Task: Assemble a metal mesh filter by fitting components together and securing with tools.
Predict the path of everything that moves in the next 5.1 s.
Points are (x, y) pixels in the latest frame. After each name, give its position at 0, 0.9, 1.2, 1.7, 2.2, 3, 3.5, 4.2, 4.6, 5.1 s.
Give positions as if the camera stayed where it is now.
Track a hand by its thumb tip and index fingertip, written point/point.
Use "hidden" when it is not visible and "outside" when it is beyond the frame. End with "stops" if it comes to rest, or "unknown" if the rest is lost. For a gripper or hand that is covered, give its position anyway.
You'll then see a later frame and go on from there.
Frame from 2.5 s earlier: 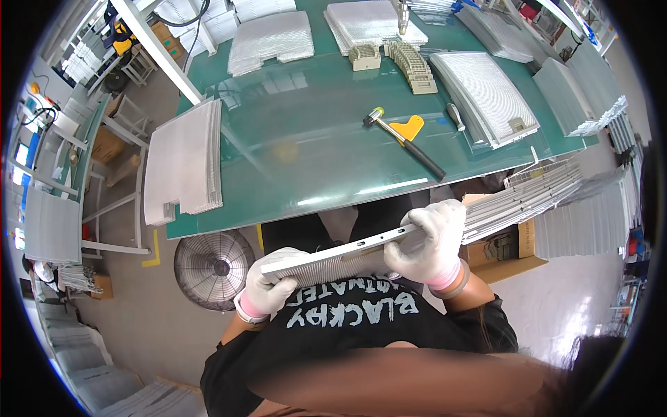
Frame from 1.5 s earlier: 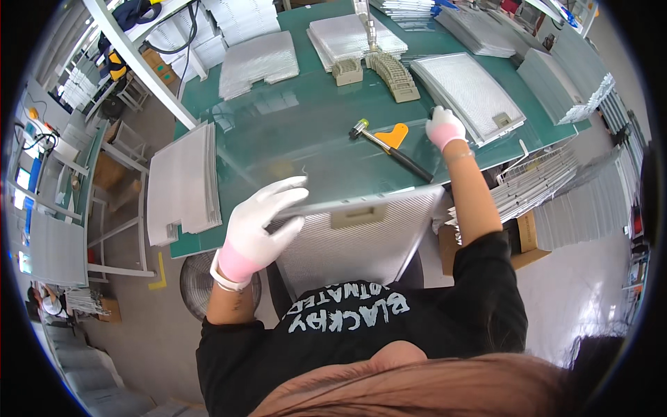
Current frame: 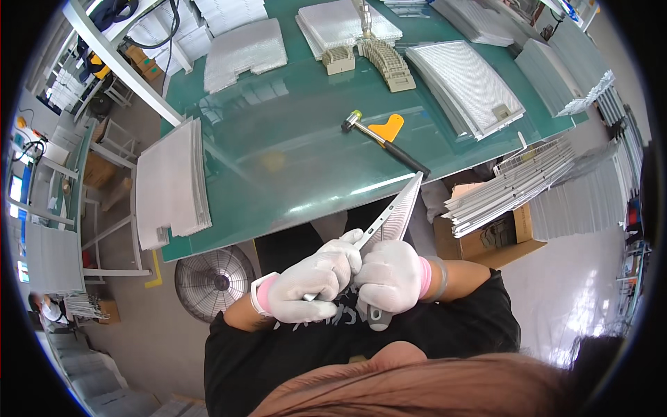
framed metal mesh filter: (377, 238) (373, 238) (335, 253) (330, 254) (321, 267) (329, 242) (339, 235) (344, 236) (342, 236) (341, 243)
gray-handled screwdriver: (380, 302) (379, 305) (372, 294) (363, 294) (352, 279) (389, 180) (388, 180) (381, 178) (382, 177) (392, 196)
left hand: (335, 307)/(316, 300) (326, 309)/(309, 301) (277, 268)/(270, 266) (266, 269)/(266, 267) (285, 275)/(275, 271) (243, 214)/(257, 225) (314, 197)/(312, 166) (340, 184)/(331, 176) (337, 185)/(331, 172) (327, 208)/(315, 193)
right hand: (368, 306)/(367, 291) (366, 303)/(368, 290) (369, 304)/(375, 294) (361, 305)/(356, 294) (345, 290)/(342, 273) (374, 203)/(375, 179) (372, 190)/(377, 174) (371, 184)/(368, 171) (374, 181)/(368, 169) (380, 203)/(381, 188)

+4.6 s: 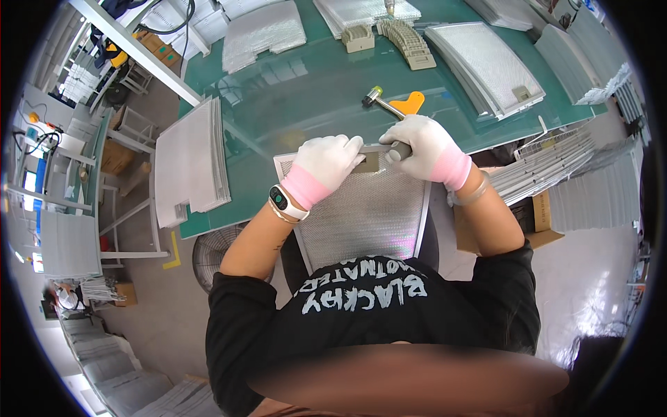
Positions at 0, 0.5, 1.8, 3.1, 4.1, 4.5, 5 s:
framed metal mesh filter: (362, 211) (361, 216) (364, 271) (361, 209) (350, 205) (314, 191) (311, 184)
gray-handled screwdriver: (403, 149) (414, 168) (431, 273) (366, 258) (394, 239) (376, 93) (360, 78)
left hand: (357, 159)/(352, 146) (348, 181)/(336, 166) (335, 308)/(336, 296) (342, 186)/(335, 158) (311, 196)/(310, 163) (280, 110)/(284, 98) (323, 60)/(337, 53)
right hand: (394, 155)/(388, 143) (401, 177)/(402, 161) (424, 284)/(417, 277) (362, 282)/(369, 270) (371, 245)/(384, 237) (353, 91)/(359, 99) (341, 69)/(347, 76)

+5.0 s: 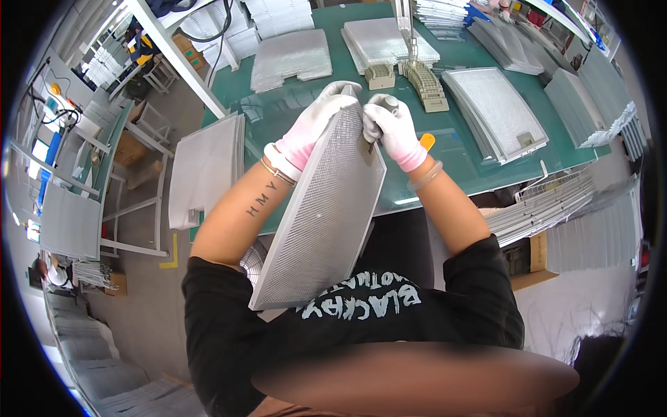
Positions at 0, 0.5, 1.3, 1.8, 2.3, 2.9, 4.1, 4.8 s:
framed metal mesh filter: (325, 208) (328, 206) (354, 190) (352, 190) (336, 205) (326, 250) (339, 210) (315, 130)
gray-handled screwdriver: (379, 118) (384, 120) (451, 165) (432, 170) (397, 145) (363, 225) (418, 222) (427, 138)
left hand: (349, 98)/(361, 93) (347, 97)/(367, 94) (367, 125)/(393, 113) (361, 120)/(388, 109) (332, 125)/(367, 115) (315, 245)/(341, 187) (333, 224)/(348, 213) (383, 133)/(384, 124)
right hand: (363, 108)/(367, 115) (361, 113)/(364, 120) (473, 151)/(460, 168) (419, 164)/(421, 176) (371, 147)/(375, 152) (335, 241)/(356, 210) (379, 229)/(403, 202) (405, 128)/(418, 123)

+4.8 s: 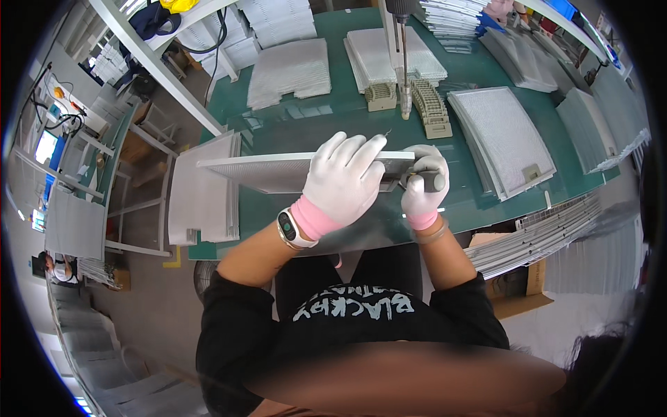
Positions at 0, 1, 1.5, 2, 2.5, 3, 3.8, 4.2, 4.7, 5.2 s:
framed metal mesh filter: (302, 173) (321, 165) (313, 162) (315, 157) (302, 159) (304, 156) (324, 157) (321, 185) (310, 222) (325, 244)
gray-handled screwdriver: (422, 181) (428, 159) (433, 145) (432, 139) (398, 148) (400, 158) (378, 142) (378, 142) (362, 208) (404, 204)
black-handled mallet: (414, 194) (414, 194) (414, 194) (437, 197) (481, 168) (470, 175) (443, 167) (435, 172) stops
left hand: (374, 178)/(374, 169) (405, 186)/(405, 166) (397, 176)/(389, 160) (390, 165)/(383, 127) (387, 152)/(377, 133) (388, 155)/(378, 151) (346, 116)/(332, 99) (347, 145)/(328, 123) (335, 179)/(315, 157) (354, 188)/(341, 180)
right hand: (398, 174)/(413, 167) (375, 182)/(397, 171) (410, 194)/(418, 180) (452, 222)/(453, 211) (502, 218)/(505, 176) (489, 217)/(489, 181) (459, 198)/(457, 171) (405, 201)/(411, 180) (376, 229)/(374, 205) (403, 220)/(398, 202)

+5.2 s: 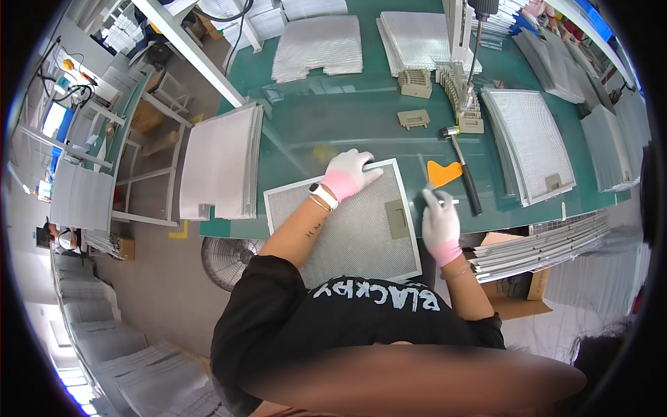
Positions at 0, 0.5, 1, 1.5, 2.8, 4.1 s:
framed metal mesh filter: (344, 227) (343, 189) (327, 195) (321, 169) (344, 207) (359, 224)
gray-handled screwdriver: (432, 198) (462, 191) stops
left hand: (379, 173)/(365, 163) (364, 155)/(343, 136) (385, 204)/(375, 193) (391, 181)/(378, 171) (287, 234)/(275, 231) (328, 204)/(305, 165)
right hand: (426, 212)/(423, 192) (395, 204)/(390, 187) (388, 199)/(390, 187) (391, 187)/(390, 177) (403, 224)/(412, 208) (409, 190)/(426, 159)

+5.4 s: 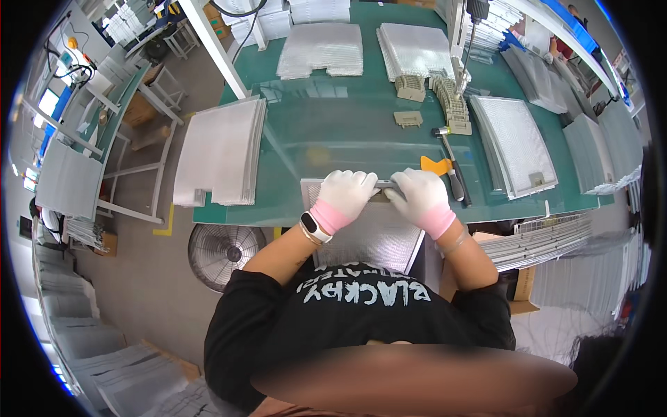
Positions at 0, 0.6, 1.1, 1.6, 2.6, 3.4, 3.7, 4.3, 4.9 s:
framed metal mesh filter: (367, 231) (368, 232) (385, 242) (380, 243) (382, 248) (386, 248) (386, 246) (381, 241) (376, 246)
orange power screwdriver with screw feeder: (473, 13) (473, 13) (480, 24) (474, 57) (449, 148) (478, 91) (474, 102) (497, 18) (497, 18)
left hand: (375, 192)/(368, 183) (376, 198)/(370, 181) (378, 231)/(368, 219) (377, 236)/(366, 221) (382, 240)/(381, 218) (382, 241)/(383, 225) (384, 239)/(378, 221) (383, 233)/(363, 217) (385, 229)/(370, 213)
right hand: (393, 194)/(396, 179) (391, 200)/(399, 193) (498, 10)/outside unknown

